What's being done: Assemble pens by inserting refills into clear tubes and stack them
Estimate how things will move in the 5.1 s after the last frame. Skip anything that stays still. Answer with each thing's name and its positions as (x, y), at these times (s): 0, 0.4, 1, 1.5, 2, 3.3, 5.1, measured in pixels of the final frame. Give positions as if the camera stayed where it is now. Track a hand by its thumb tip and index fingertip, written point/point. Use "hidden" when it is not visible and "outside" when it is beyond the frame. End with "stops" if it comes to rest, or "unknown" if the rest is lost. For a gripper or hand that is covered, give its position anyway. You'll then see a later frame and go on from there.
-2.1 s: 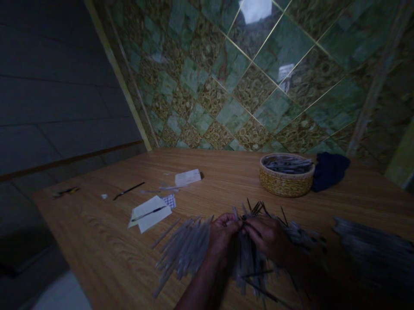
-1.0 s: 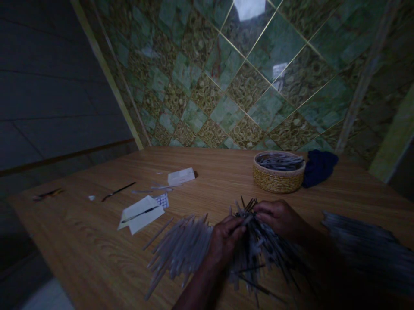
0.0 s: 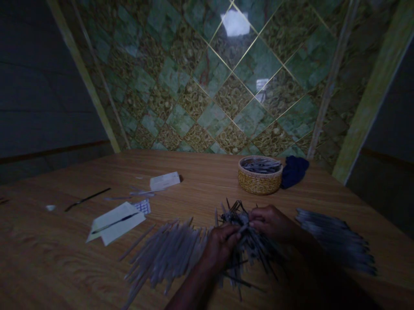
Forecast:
clear pen tube: (244, 227) (240, 227) (242, 229) (240, 228) (239, 226) (238, 227) (316, 218)
left hand: (241, 233)/(246, 235) (238, 233)/(244, 233) (240, 234)/(245, 234) (238, 234)/(244, 233) (237, 234)/(243, 233) (233, 234)/(239, 235) (224, 230)/(227, 232)
right hand: (253, 224)/(253, 229) (244, 218)/(254, 230) (243, 218)/(249, 228) (242, 220)/(250, 231) (244, 218)/(248, 226) (241, 220)/(246, 228) (317, 218)/(317, 223)

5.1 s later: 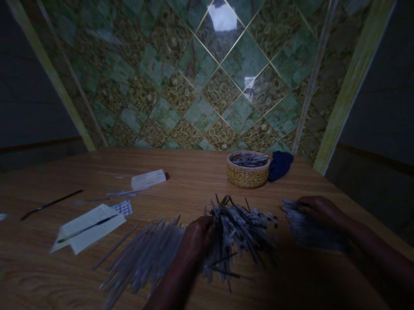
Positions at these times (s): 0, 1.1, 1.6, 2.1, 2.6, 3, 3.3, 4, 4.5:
clear pen tube: hidden hidden (226, 232) (231, 236) (234, 236) (233, 236) (232, 234) (220, 222) (220, 224)
left hand: (212, 226)/(216, 228) (233, 246)/(232, 245) (229, 226)/(228, 230) (228, 226)/(227, 224) (229, 226)/(227, 224) (231, 228)/(228, 228) (225, 227)/(221, 227) (213, 221)/(209, 224) (213, 222)/(209, 224)
right hand: (301, 207)/(301, 212) (253, 241)/(248, 231) (254, 246)/(247, 242) (244, 262)/(238, 248) (243, 267)/(237, 254) (243, 263)/(239, 251) (241, 247)/(240, 256) (224, 222)/(226, 226) (223, 224)/(224, 229)

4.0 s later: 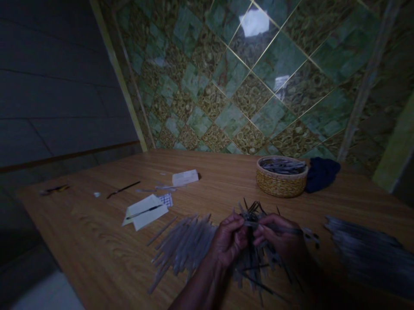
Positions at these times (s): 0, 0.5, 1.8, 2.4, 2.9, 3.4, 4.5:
clear pen tube: (252, 224) (252, 226) (262, 226) (354, 221) hidden hidden hidden
left hand: (245, 221)/(241, 223) (245, 222)/(241, 223) (255, 219)/(252, 222) (247, 222)/(247, 223) (241, 231)/(244, 235) (239, 235)/(242, 238) (244, 242)/(248, 246)
right hand: (257, 224)/(259, 229) (257, 226)/(257, 232) (273, 238)/(265, 233) (377, 230)/(362, 228) (299, 231)/(294, 235) (261, 245)/(260, 251) (261, 243)/(258, 247)

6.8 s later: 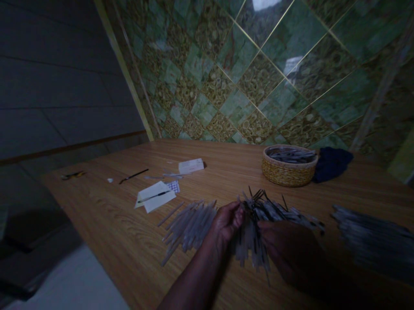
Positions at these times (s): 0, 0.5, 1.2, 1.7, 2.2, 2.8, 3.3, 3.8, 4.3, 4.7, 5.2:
clear pen tube: (241, 205) (243, 206) (249, 207) (248, 207) (261, 208) (256, 206) (264, 207) (268, 211) (254, 205) (249, 202) (251, 204)
left hand: (240, 203)/(240, 204) (240, 204)/(240, 203) (250, 208)/(247, 205) (255, 211)/(247, 202) (262, 218)/(267, 207) (258, 209)/(259, 205) (260, 214)/(266, 211) (265, 218)/(274, 215) (258, 210)/(262, 213) (254, 204)/(256, 204) (255, 207)/(258, 208)
right hand: (271, 242)/(256, 238) (271, 252)/(255, 243) (264, 231)/(254, 228) (261, 224)/(251, 220) (267, 210)/(265, 213) (268, 226)/(268, 229) (278, 207)/(271, 208) (281, 209)/(272, 210) (284, 232)/(283, 242) (281, 235)/(274, 238) (280, 239)/(277, 243)

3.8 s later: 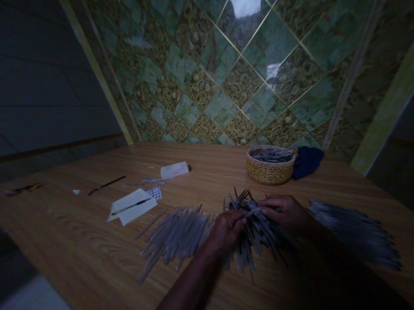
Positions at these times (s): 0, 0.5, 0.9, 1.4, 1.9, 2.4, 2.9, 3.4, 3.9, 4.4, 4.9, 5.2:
clear pen tube: (251, 213) (237, 208) (233, 205) (235, 207) (247, 212) (249, 214) (250, 214) (250, 215) (252, 217) (253, 224) stops
left hand: (248, 220)/(256, 217) (242, 213)/(245, 216) (237, 207)/(240, 207) (239, 210)/(242, 211) (248, 217)/(252, 219) (250, 220)/(255, 223) (251, 221)/(256, 223) (252, 221)/(256, 225) (251, 223)/(256, 227) (254, 229)/(255, 236) stops
right hand: (263, 210)/(255, 212) (267, 232)/(267, 242) (265, 236)/(258, 239) (264, 239)/(262, 243) (258, 205)/(255, 204) (257, 207)/(253, 206) (256, 208)/(253, 206) (256, 209)/(253, 207) (258, 215)/(256, 214) (260, 220)/(261, 225) (257, 221)/(260, 226) (256, 219)/(267, 230)

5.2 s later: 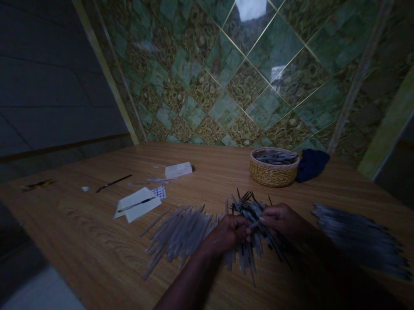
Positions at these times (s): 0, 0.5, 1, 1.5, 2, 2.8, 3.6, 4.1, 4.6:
clear pen tube: (254, 225) (253, 223) (252, 222) (254, 224) (253, 224) (253, 222) (251, 221) (231, 201) (230, 201)
left hand: (255, 231)/(255, 238) (254, 230)/(252, 239) (254, 230)/(252, 238) (253, 232)/(254, 238) (254, 232)/(253, 238) (251, 229)/(257, 227) (245, 229)/(248, 230) (237, 207)/(233, 212) (237, 207)/(233, 212)
right hand: (259, 219)/(270, 231) (259, 217)/(268, 228) (258, 218)/(263, 225) (258, 215)/(267, 226) (258, 217)/(265, 226) (257, 214)/(266, 226) (257, 211)/(267, 224) (257, 258)/(261, 260) outside

